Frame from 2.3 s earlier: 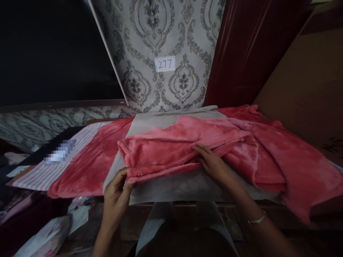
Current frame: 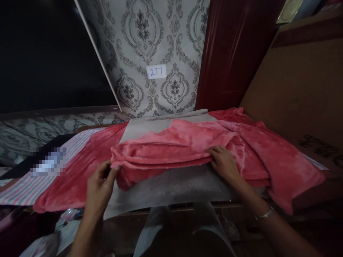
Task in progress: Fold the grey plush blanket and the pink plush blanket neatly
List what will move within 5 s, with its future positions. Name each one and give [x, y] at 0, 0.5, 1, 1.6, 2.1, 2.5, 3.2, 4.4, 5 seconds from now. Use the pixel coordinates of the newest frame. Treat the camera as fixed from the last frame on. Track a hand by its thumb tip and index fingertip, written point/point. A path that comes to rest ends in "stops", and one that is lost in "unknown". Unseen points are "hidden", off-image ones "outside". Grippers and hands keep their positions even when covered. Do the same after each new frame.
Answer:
pink plush blanket: [201, 143] [195, 140] [196, 147] [194, 146] [190, 152] [189, 150] [195, 147] [179, 145] [177, 149]
left hand: [120, 163]/[117, 161] [57, 144]/[47, 152] [146, 167]/[150, 159] [123, 155]/[122, 152] [121, 165]/[122, 162] [123, 161]/[122, 161] [173, 171]/[178, 150] [146, 148]/[144, 146] [144, 159]/[141, 159]
right hand: [213, 157]/[205, 153] [184, 157]/[176, 151] [176, 170]/[168, 166] [197, 168]/[194, 158] [201, 181]/[197, 162] [226, 172]/[216, 156] [202, 162]/[192, 151] [236, 147]/[234, 133] [266, 163]/[255, 163]

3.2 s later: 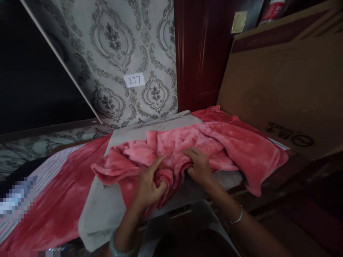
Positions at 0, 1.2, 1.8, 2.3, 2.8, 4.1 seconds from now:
pink plush blanket: [180, 151] [165, 152] [164, 156] [159, 155] stops
left hand: [161, 180]/[164, 157] [130, 162]/[128, 160] [131, 173]/[128, 174] stops
right hand: [189, 165]/[178, 155] [217, 144]/[214, 131] [243, 154]/[236, 155] [214, 176]/[207, 169] [228, 148]/[224, 142] [229, 141]/[223, 131]

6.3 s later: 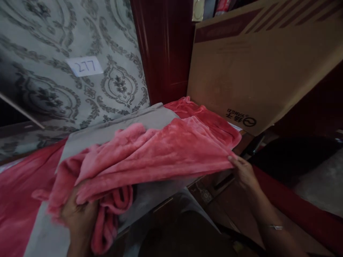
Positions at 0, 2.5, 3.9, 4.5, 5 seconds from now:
pink plush blanket: [139, 158] [110, 172] [128, 170] [128, 172] [128, 167]
left hand: [96, 191]/[92, 186] [55, 222]/[72, 201] [126, 142]/[121, 136] stops
right hand: [225, 158]/[225, 159] [200, 160]/[202, 158] [167, 115]/[166, 118] [171, 115]/[171, 118] [178, 123]/[177, 124]

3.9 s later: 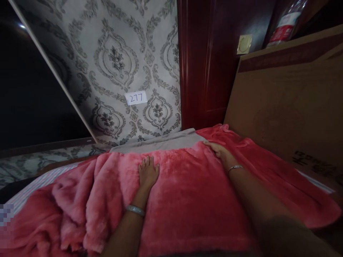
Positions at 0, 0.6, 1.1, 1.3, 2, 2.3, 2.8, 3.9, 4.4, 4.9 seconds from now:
pink plush blanket: [153, 200] [152, 202] [154, 198] [154, 197] [154, 197] [155, 196] [171, 188] [173, 177] [171, 174] [170, 173]
left hand: [156, 165]/[152, 158] [158, 165]/[153, 158] [158, 163]/[153, 157] [159, 163]/[153, 156] [160, 163]/[154, 157] [171, 155]/[169, 152] unknown
right hand: [202, 142]/[201, 145] [207, 143]/[206, 145] [218, 157]/[216, 157] [221, 163]/[222, 161] [247, 203]/[242, 189] [250, 204]/[244, 192] [265, 204]/[249, 196] [265, 212]/[268, 220] [267, 215]/[259, 203] [268, 218]/[260, 207]

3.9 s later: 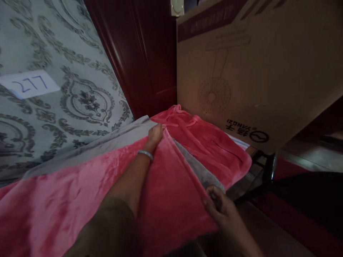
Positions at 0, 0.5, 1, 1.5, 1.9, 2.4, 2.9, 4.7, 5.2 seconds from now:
pink plush blanket: [113, 193] [111, 189] [110, 188] [110, 210] [105, 214] [96, 224] [97, 225] outside [91, 238]
left hand: [164, 128]/[162, 129] [161, 127]/[161, 129] [165, 129]/[164, 130] [141, 139]/[141, 141] [136, 142]/[136, 144] [114, 156]/[115, 156] [111, 155]/[111, 153] outside outside
right hand: [201, 198]/[205, 202] [204, 198]/[200, 185] [206, 198]/[202, 187] [203, 202]/[204, 185] [205, 201]/[205, 184] [137, 239]/[129, 209] [140, 236]/[131, 209] [182, 188]/[188, 162] unknown

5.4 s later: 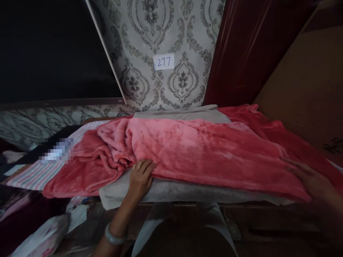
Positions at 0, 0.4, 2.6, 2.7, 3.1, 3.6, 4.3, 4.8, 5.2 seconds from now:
pink plush blanket: [180, 150] [176, 152] [168, 151] [169, 152] [169, 150] [173, 152] [152, 149] [157, 152] [155, 151]

